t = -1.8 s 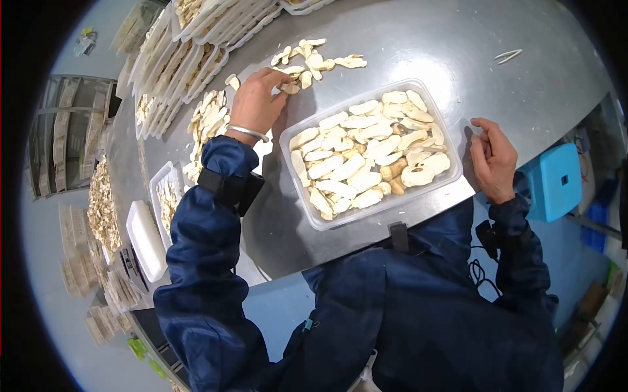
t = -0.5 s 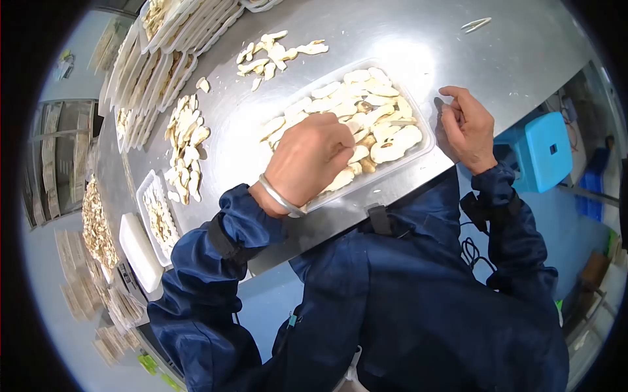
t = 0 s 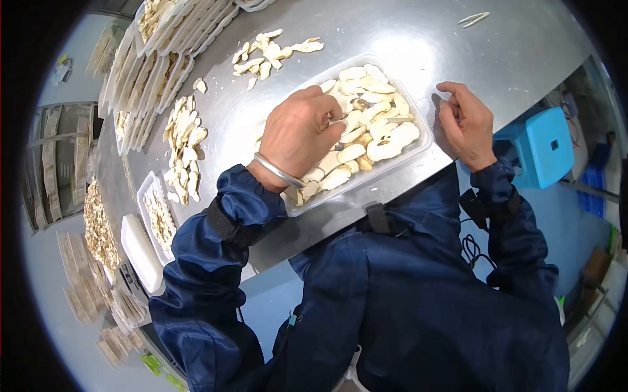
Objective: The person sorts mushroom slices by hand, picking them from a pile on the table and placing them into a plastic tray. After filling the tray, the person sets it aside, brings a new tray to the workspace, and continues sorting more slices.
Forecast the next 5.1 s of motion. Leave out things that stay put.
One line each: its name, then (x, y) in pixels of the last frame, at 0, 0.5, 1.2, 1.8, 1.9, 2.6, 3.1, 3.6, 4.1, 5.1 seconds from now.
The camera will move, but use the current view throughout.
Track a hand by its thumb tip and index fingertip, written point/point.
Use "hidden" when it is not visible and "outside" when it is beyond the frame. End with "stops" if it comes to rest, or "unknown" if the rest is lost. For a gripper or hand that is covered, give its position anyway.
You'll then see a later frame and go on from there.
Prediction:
narrow mushroom slice: (337, 121) (343, 126) (351, 135) (351, 135) (353, 134) hidden hidden (343, 138) stops
left hand: (341, 126)/(333, 120) (335, 126)/(328, 122) (356, 139)/(343, 134) (356, 139)/(344, 132) (358, 139)/(344, 133) (352, 133)/(340, 131) (339, 145)/(343, 138) (260, 66)/(261, 57) (276, 56)/(270, 52) (300, 72)/(300, 66)

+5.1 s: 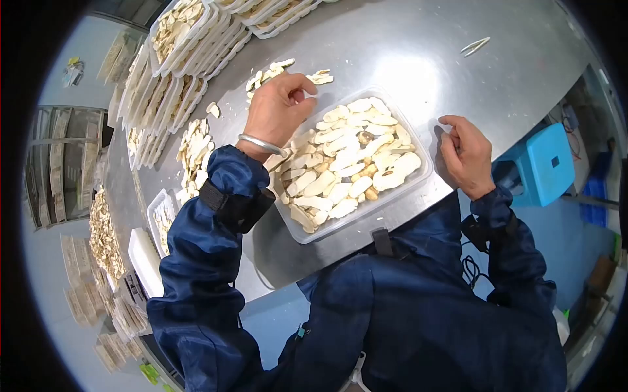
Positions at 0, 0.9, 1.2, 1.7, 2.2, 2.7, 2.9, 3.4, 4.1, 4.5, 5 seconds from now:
long wavy mushroom slice: (320, 78) (313, 79) (295, 127) (304, 135) stops
long mushroom slice: hidden hidden (259, 96) (259, 96) (259, 96) (261, 94) (263, 96) (270, 154) (281, 153) stops
small curved mushroom slice: hidden hidden hidden hidden hidden hidden hidden (254, 106) (254, 106) (260, 105) (273, 153)
left hand: (312, 106)/(312, 99) (301, 86)/(297, 82) (284, 133)/(278, 132) (291, 140)/(282, 136) (318, 140)/(321, 131) (251, 97)/(250, 91) (257, 100)/(257, 94) (262, 155)/(264, 151) (269, 155)/(269, 151) (259, 108)/(259, 102) (260, 155)/(258, 147)

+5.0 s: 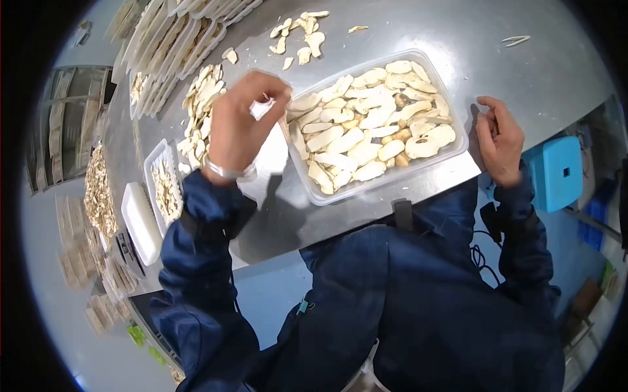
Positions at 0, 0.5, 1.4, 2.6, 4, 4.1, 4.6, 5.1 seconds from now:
small curved mushroom slice: (299, 101) (316, 175) (330, 167) hidden hidden hidden hidden hidden
left hand: (285, 100)/(284, 91) (311, 196)/(320, 186) (325, 187)/(331, 173) (288, 64)/(281, 61) (353, 22)/(348, 23) (358, 29)/(351, 27) (241, 44)/(239, 48) (132, 186)/(135, 183)

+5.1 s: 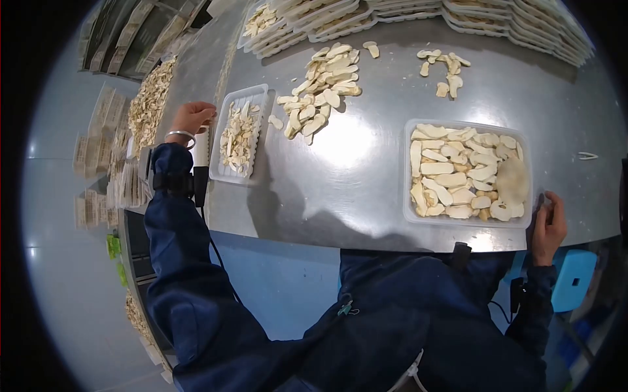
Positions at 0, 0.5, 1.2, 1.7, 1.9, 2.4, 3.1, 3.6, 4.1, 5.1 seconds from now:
short mushroom slice: (424, 69) (424, 69) (403, 74) (483, 181) (486, 188) hidden hidden hidden hidden hidden
short broad mushroom slice: (442, 89) (442, 89) (442, 89) (442, 89) (442, 89) (442, 90) (512, 157) hidden hidden hidden
broad curved mushroom slice: (454, 84) (454, 84) (454, 84) (454, 84) (454, 84) (454, 84) (454, 84) (454, 84) (454, 82) (517, 141)
left hand: (210, 108)/(214, 107) (400, 48)/(404, 38) (407, 68)/(404, 64) (477, 176)/(482, 174) (480, 180)/(485, 179) (433, 85)/(427, 78) (509, 149)/(506, 143) (510, 154)/(511, 151) (452, 92)/(433, 84) (513, 133)/(503, 127)

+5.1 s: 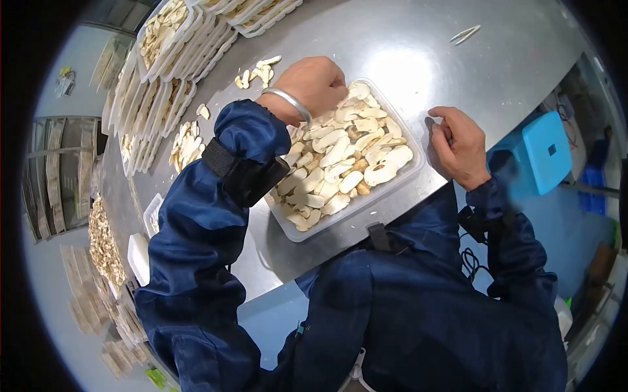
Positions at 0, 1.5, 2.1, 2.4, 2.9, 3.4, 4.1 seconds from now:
small oval mushroom slice: (245, 78) (247, 80) (257, 158) (261, 157) (268, 155) hidden hidden
left hand: (342, 90)/(333, 92) (246, 87)/(240, 86) (254, 160)/(247, 160) (263, 172)/(256, 173) (263, 164)/(259, 161) (274, 166)/(273, 162) (237, 128)/(236, 123)

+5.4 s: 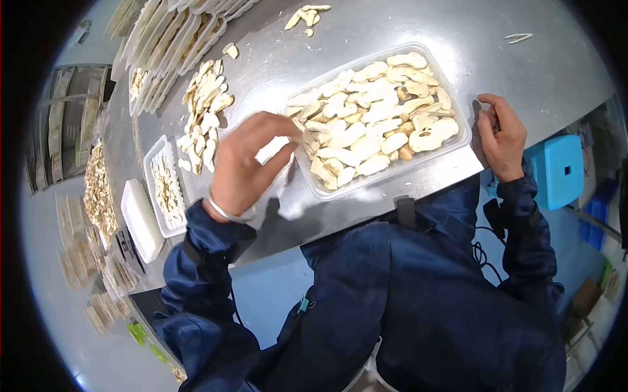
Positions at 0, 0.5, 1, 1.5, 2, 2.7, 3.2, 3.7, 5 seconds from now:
small brown-edged mushroom slice: (305, 137) (310, 160) hidden hidden hidden hidden hidden hidden hidden
oblong mushroom slice: (292, 21) (292, 21) (292, 21) (295, 19) (294, 46) (346, 177) stops
small pale mushroom slice: (310, 18) (310, 18) (310, 18) (310, 18) (310, 18) (310, 18) (310, 18) (321, 19) (448, 103)
left hand: (289, 143)/(295, 131) (295, 179)/(304, 159) (262, 137)/(279, 119) (291, 27)/(282, 24) (286, 68)/(287, 69) (332, 177)/(324, 174) (327, 157)/(313, 158) (314, 25)/(304, 23) (441, 110)/(432, 100)

